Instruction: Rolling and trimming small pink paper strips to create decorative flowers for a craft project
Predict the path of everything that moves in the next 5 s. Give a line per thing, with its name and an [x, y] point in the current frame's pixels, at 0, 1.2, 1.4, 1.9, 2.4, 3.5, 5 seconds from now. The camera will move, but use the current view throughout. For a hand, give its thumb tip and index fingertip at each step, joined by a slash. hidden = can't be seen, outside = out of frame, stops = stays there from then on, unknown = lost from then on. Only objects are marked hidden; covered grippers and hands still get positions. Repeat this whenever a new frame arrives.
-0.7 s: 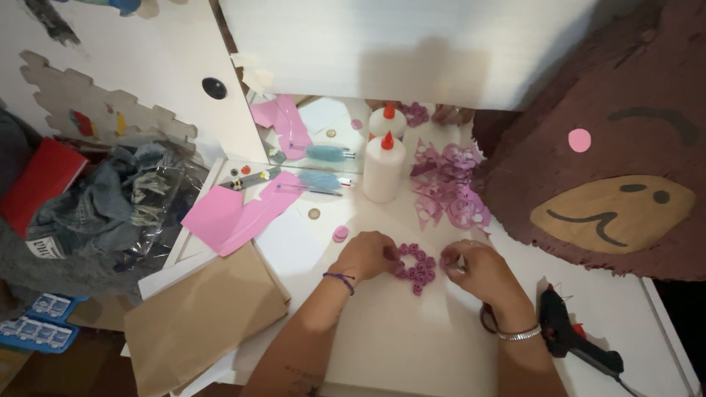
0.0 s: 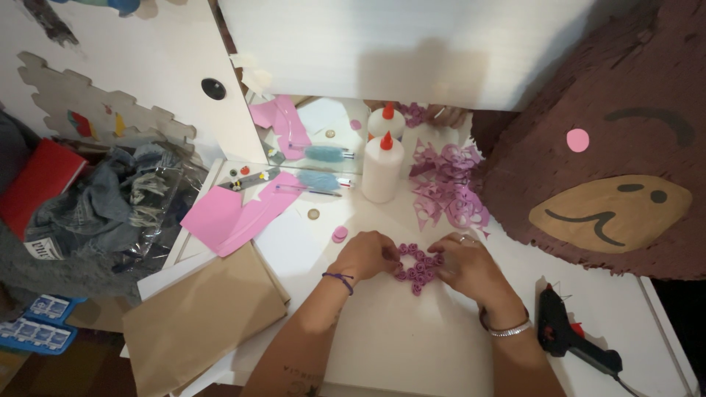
left hand: [397, 269]/[397, 261] [395, 255]/[403, 243] [392, 253]/[402, 242] [393, 256]/[399, 241] [391, 264]/[393, 253] [397, 270]/[396, 261] [401, 257]/[394, 254]
right hand: [436, 275]/[429, 252] [433, 261]/[434, 248] [434, 260]/[435, 243] [446, 262]/[447, 250] [445, 270]/[442, 250] [447, 270]/[450, 259] [426, 281]/[423, 276]

